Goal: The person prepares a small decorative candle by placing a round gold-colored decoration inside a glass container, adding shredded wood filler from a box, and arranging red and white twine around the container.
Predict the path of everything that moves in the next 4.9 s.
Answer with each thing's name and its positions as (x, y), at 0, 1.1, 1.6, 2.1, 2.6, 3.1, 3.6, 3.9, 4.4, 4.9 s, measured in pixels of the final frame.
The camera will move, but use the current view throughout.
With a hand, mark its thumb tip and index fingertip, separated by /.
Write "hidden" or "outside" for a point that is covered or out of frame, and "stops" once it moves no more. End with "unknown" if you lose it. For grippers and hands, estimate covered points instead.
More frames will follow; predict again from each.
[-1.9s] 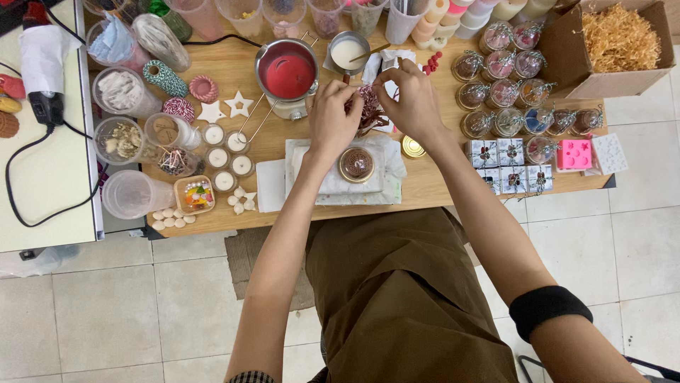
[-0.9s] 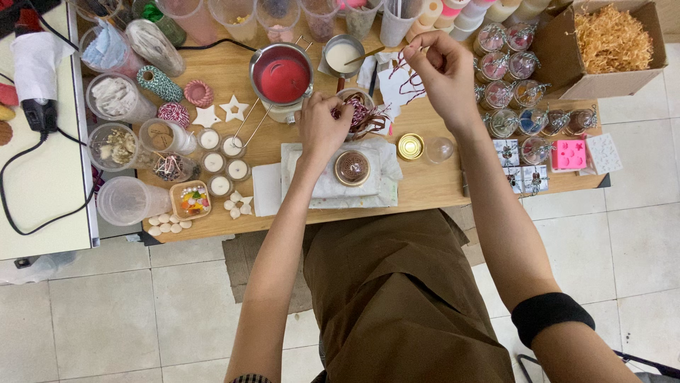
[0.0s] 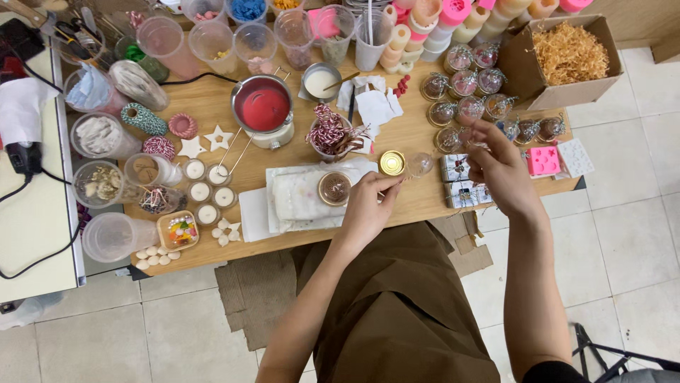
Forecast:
red and white twine strand: (436, 160) (436, 165) (433, 168) (434, 197) (375, 204) (346, 216) (331, 211) (309, 228) (339, 213) (352, 208)
left hand: (399, 185)/(403, 174) (409, 189)/(425, 197) (413, 191)/(432, 198) (400, 233)/(406, 229) (266, 260)/(271, 254) (279, 262)/(277, 248) (300, 253)/(300, 250) (297, 266)/(285, 255) (311, 208)/(314, 213) (311, 193)/(307, 198)
right hand: (469, 149)/(461, 120) (467, 142)/(467, 119) (470, 142)/(469, 120) (496, 134)/(493, 137) (481, 156)/(478, 138) (415, 180)/(418, 169) (340, 178)/(340, 178) (321, 211)/(323, 207) (346, 189)/(344, 187) (349, 181)/(352, 177)

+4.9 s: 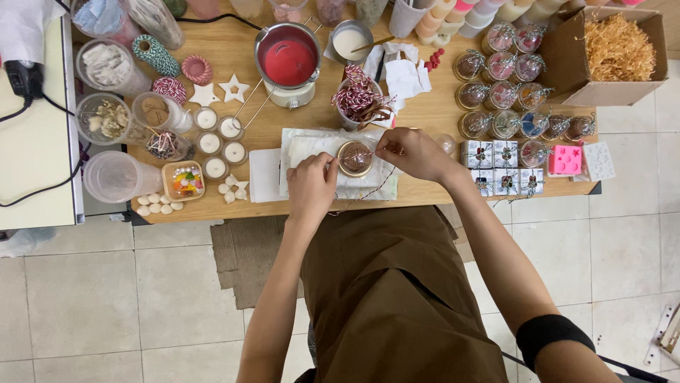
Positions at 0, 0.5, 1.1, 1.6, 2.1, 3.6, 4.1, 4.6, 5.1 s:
red and white twine strand: (379, 183) (364, 193) (364, 193) (356, 190) (359, 199) (335, 177) (344, 181) (344, 194) (344, 200)
glass-domed candle with gold base: (355, 157) (355, 157) (359, 158) (364, 171) (360, 190) (324, 146) (336, 154) (342, 177) (337, 185)
left hand: (336, 162)/(331, 167) (333, 165)/(320, 148) (354, 137)/(333, 106) (369, 170)/(371, 143) (362, 192)/(366, 178) (324, 146)/(316, 143) (335, 160)/(330, 149) (340, 179)/(335, 174) (336, 183)/(331, 181)
right hand: (379, 154)/(382, 150) (364, 186)/(361, 137) (364, 180)/(361, 129) (374, 198)/(366, 140) (375, 178)/(369, 170) (347, 215)/(346, 213) (364, 184)/(360, 168) (367, 190)/(360, 186) (371, 172)/(370, 185)

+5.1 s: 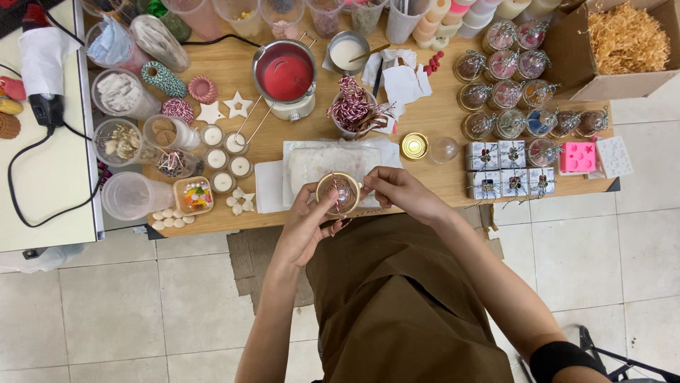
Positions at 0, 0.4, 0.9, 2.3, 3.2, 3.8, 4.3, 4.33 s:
red and white twine strand: (343, 209) (345, 208) (345, 206) (355, 203) (350, 202) (349, 195) stops
glass-domed candle with gold base: (338, 194) (340, 194) (341, 193) (358, 182) (354, 182) (351, 171) stops
left hand: (332, 192)/(329, 190) (333, 192)/(331, 189) (341, 192)/(335, 188) (333, 186)/(349, 200) (328, 178)/(330, 185) (322, 169)/(324, 174) (314, 168)/(315, 176) (314, 168)/(315, 176)
right hand: (368, 180)/(367, 193) (369, 179)/(368, 191) (364, 178)/(369, 184) (368, 189)/(362, 165) (362, 197)/(358, 164) (356, 184)/(358, 154) stops

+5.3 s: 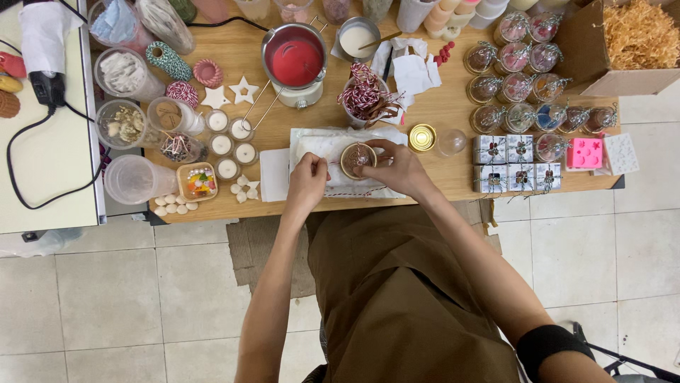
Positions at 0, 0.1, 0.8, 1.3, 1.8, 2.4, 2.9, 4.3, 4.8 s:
red and white twine strand: (356, 186) (355, 186) (365, 164) (388, 155) (389, 163) (381, 145) (382, 157) (360, 162) (356, 163)
left hand: (324, 158)/(323, 169) (321, 156)/(319, 172) (309, 154)/(316, 159) (388, 150)/(385, 130) (396, 150)/(399, 133) (376, 136)/(370, 132) (380, 162)/(378, 155) (329, 182)/(323, 182) (321, 188)/(314, 192)
right hand: (360, 173)/(369, 146) (358, 174)/(371, 141) (426, 140)/(415, 120) (420, 149)/(406, 124) (407, 159)/(394, 129) (408, 147)/(405, 133) (388, 143)/(376, 137) (385, 152)/(386, 142) (390, 154)/(391, 143)

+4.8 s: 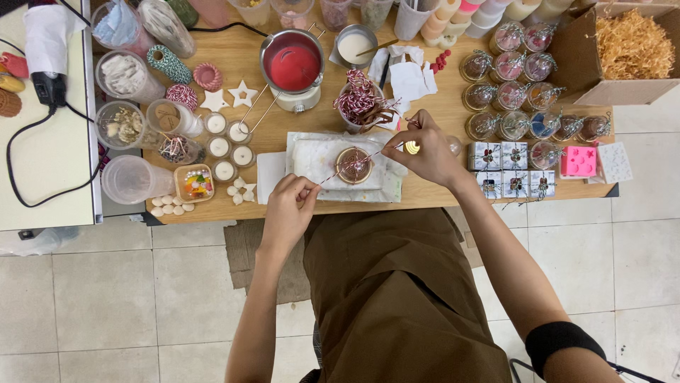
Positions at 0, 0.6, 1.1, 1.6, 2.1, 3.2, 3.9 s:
red and white twine strand: (354, 165) (355, 166) (362, 164) (364, 165) (371, 159) (368, 162) (367, 166)
left hand: (319, 189)/(312, 192) (326, 192)/(320, 193) (351, 188)/(340, 174) (360, 183)/(354, 181) (363, 159)/(368, 151) (360, 160)/(348, 151) (369, 164)/(368, 157)
right hand: (387, 156)/(388, 146) (378, 163)/(381, 157) (386, 166)/(385, 153) (384, 159)/(381, 156) (381, 152)/(373, 145) (376, 158)/(370, 146) (371, 164)/(366, 156)

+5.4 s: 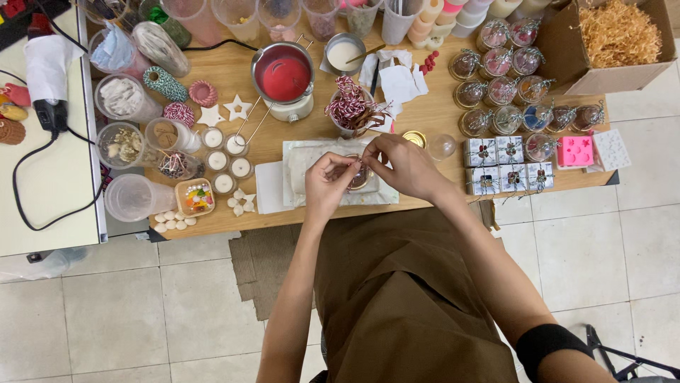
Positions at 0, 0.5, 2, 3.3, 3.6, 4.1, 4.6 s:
left hand: (357, 163)/(354, 163) (361, 173)/(355, 170) (348, 184)/(344, 187) (344, 188)/(336, 174) (369, 200)/(365, 195) (355, 213)/(352, 209) (335, 199)/(321, 168)
right hand: (368, 161)/(371, 157) (370, 169)/(361, 148) (368, 149)/(373, 147) (370, 172)/(370, 163) (375, 165)/(375, 159) (389, 159)/(387, 147) (354, 200)/(364, 139)

